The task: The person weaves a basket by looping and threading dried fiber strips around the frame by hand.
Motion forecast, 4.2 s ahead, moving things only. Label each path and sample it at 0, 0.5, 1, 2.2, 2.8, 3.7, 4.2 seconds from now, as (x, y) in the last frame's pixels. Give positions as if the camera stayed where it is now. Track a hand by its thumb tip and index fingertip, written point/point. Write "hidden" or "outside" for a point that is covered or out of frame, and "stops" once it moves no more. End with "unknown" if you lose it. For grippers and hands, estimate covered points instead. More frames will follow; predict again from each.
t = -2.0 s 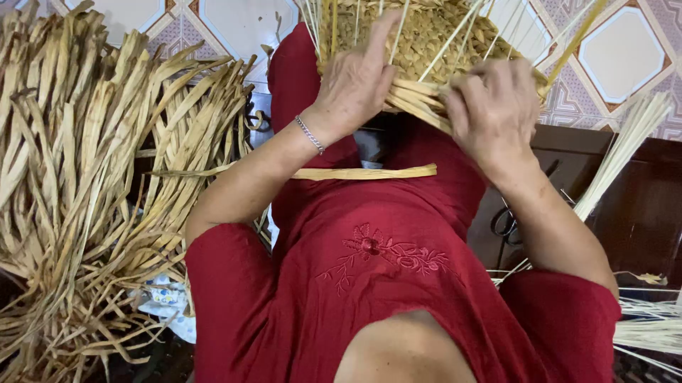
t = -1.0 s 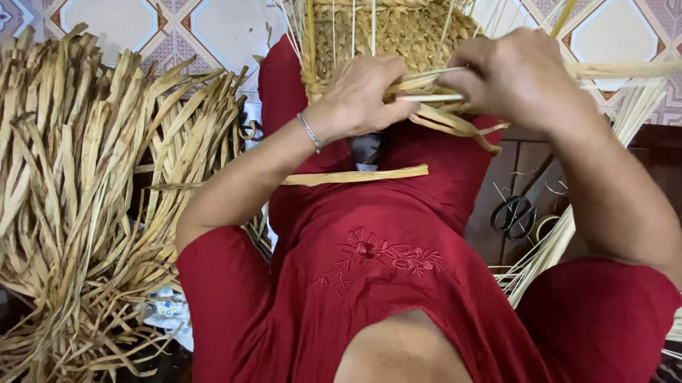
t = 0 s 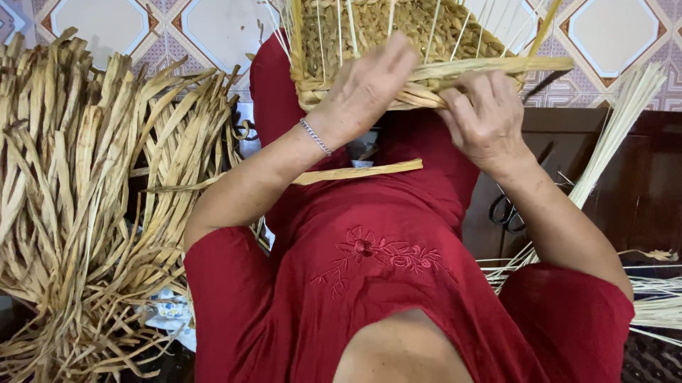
woven basket with wire frame: (400, 48) (375, 46) (376, 50) (372, 63) (368, 62) (367, 66) (376, 66)
left hand: (393, 69)/(407, 58) (397, 77)/(405, 76) (405, 56)/(400, 59) (386, 71)/(377, 78) (384, 82)/(389, 84) (409, 113)/(401, 102) (390, 97)/(394, 104)
right hand: (441, 104)/(447, 91) (458, 41)/(456, 43) (431, 42)/(422, 25) (485, 110)/(468, 120) (413, 155)/(435, 133) (457, 94)/(469, 94) (430, 109)/(452, 96)

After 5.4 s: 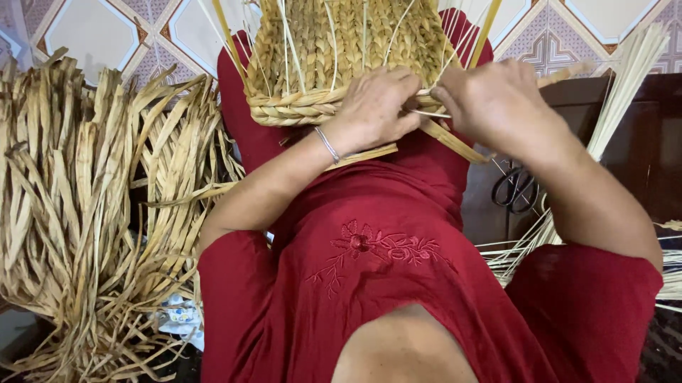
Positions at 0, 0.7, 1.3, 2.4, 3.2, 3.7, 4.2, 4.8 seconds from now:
woven basket with wire frame: (352, 59) (353, 60) (366, 56) (350, 54) (353, 57) (350, 58) stops
long golden dried fiber strip: (341, 162) (341, 162) (293, 166) hidden (515, 119) (537, 147) (490, 161) (482, 171)
pale greenish dried fiber strip: hidden hidden hidden (437, 120) (409, 109) (432, 106) (438, 79) (443, 88)
left hand: (414, 113)/(405, 99) (405, 80)/(401, 71) (356, 159)/(348, 147) (399, 88)/(401, 70) (398, 82)/(397, 75) (410, 83)/(416, 74) (424, 118)/(410, 102) (412, 102)/(408, 94)
right hand: (445, 88)/(454, 84) (432, 93)/(452, 92) (485, 102)/(492, 98) unknown

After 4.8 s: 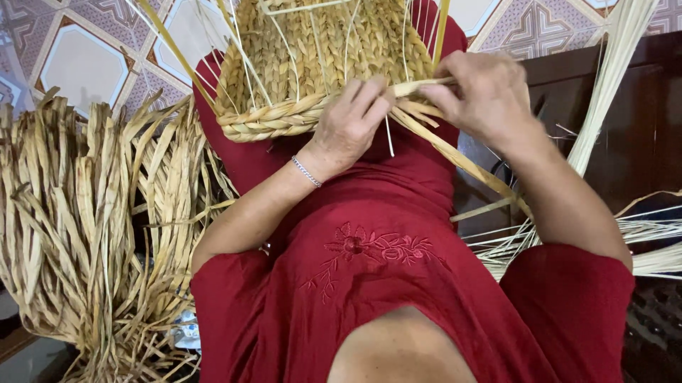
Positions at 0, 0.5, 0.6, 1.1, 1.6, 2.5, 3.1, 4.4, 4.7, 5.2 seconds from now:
woven basket with wire frame: (325, 64) (327, 63) (324, 60) (328, 61) (321, 60) (323, 65) (321, 59) (316, 54) stops
long golden dried fiber strip: (469, 167) (454, 145) (443, 134) (557, 129) (439, 86) (458, 98) (463, 99) (451, 109) (454, 113) (478, 114)
pale greenish dried fiber strip: (421, 86) (422, 90) (425, 87) (427, 90) (449, 134) (437, 125) (523, 94) (481, 57) (479, 74) (566, 88)
left hand: (391, 104)/(385, 98) (392, 64)/(391, 40) (392, 63)/(390, 35) (393, 101)/(420, 66) (416, 106)/(407, 88) (408, 68)/(406, 47) (431, 90)/(438, 53) (445, 55)/(427, 63) (439, 59)/(423, 66) (444, 86)/(446, 60)
right hand: (423, 90)/(446, 80) (443, 90)/(450, 87) (438, 104)/(459, 84) (458, 111)/(460, 94) (452, 87)/(451, 81) (442, 111)/(448, 76) (476, 57)/(459, 61) (505, 40)/(493, 45) (509, 37)/(492, 47) (595, 77)/(567, 75)

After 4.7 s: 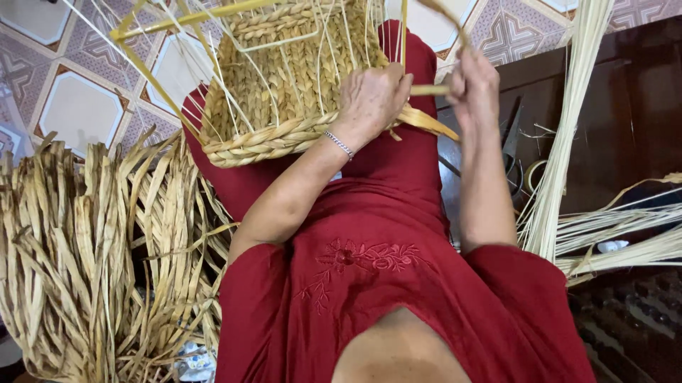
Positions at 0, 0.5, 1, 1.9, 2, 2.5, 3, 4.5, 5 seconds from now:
long golden dried fiber strip: (432, 124) (452, 125) (474, 100) (411, 6) (404, 8) (399, 22) (396, 28) (241, 163) (246, 164)
pale greenish dried fiber strip: (453, 85) (528, 94) (278, 134) (344, 230) (346, 226) (350, 226) (350, 227) (351, 212) (342, 216)
left hand: (411, 76)/(397, 84) (416, 102)/(414, 78) (374, 104)/(385, 93) (382, 128)/(393, 105) (378, 108)/(388, 77) (380, 69)/(379, 54) (395, 58)/(385, 29) (232, 157)/(253, 158) (331, 148)/(331, 140)
right hand: (476, 48)/(462, 59) (552, 81)/(527, 82) (436, 113)/(433, 113) (405, 56)/(403, 44) (406, 59)/(398, 48) (403, 69)/(400, 68) (403, 76)/(400, 83) (395, 78)/(405, 47) (399, 110)/(383, 86)

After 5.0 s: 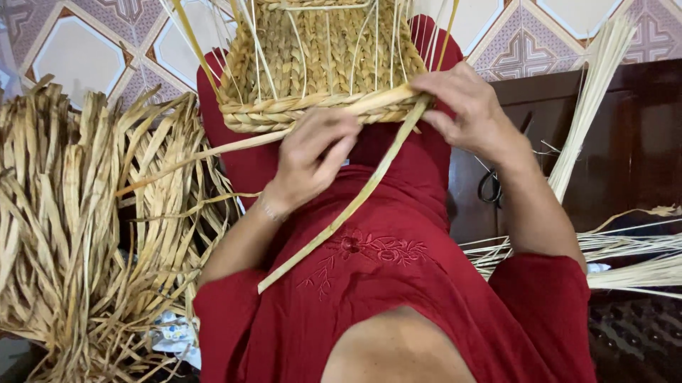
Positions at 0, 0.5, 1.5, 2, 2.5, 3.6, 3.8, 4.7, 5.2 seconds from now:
long golden dried fiber strip: (261, 140) (287, 163) (386, 121) (228, 91) (228, 99) (318, 163) (286, 109) (342, 169) (335, 176)
pale greenish dried fiber strip: (352, 207) (359, 29) (306, 106) (281, 110) (274, 164) (264, 157) (248, 162) (253, 134) (340, 103)
left hand: (353, 137)/(355, 128) (409, 96)/(407, 90) (361, 155)/(356, 126) (375, 119)/(380, 104) (381, 87)/(382, 91) (362, 129)/(368, 110) (354, 95)/(355, 73) (339, 96)/(332, 83) (346, 143)/(355, 123)
right hand: (424, 109)/(414, 82) (430, 82)/(422, 79) (406, 72)/(402, 70) (420, 83)/(413, 81) (417, 86)/(408, 78) (391, 76)/(385, 67) (394, 95)/(386, 74) (382, 93)/(378, 87) (371, 79)/(369, 73)

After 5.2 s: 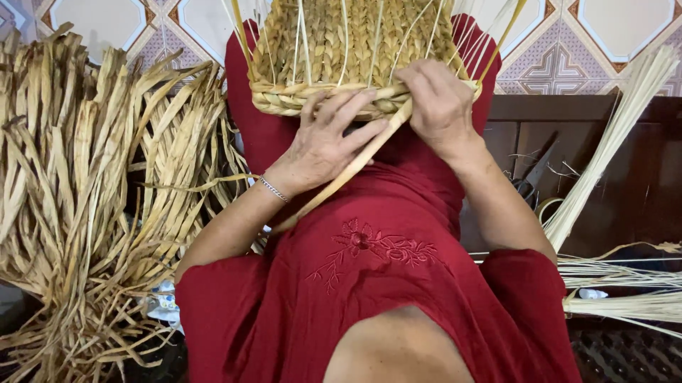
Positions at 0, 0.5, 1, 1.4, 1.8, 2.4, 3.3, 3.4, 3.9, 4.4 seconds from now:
woven basket with wire frame: (357, 51) (354, 58) (352, 59) (358, 57) (360, 58) (357, 56) (355, 59) (355, 62) (340, 66) (346, 55)
long golden dried fiber strip: (350, 170) (346, 38) (337, 38) (253, 97) (275, 144) (240, 165) (344, 61) (332, 58) (302, 105) (338, 92)
pale greenish dried fiber strip: (368, 98) (365, 127) (362, 154) (355, 166) (355, 161) (391, 36) (333, 132) (329, 135) (325, 152) (326, 155)
left hand: (367, 139)/(381, 120) (386, 75)/(386, 69) (374, 104)/(387, 104) (354, 98)/(351, 76) (361, 152)/(361, 104) (373, 70)/(376, 38) (328, 86)/(329, 85) (322, 88)/(324, 85) (240, 94)/(244, 90) (180, 109)/(169, 95)
right hand: (402, 78)/(401, 72) (420, 90)/(413, 78) (414, 78)/(408, 73) (399, 93)/(395, 90) (401, 63)/(402, 55) (402, 67)/(404, 55) (380, 69)/(384, 52) (379, 72)/(379, 55) (397, 74)/(389, 54) (410, 74)/(406, 53)

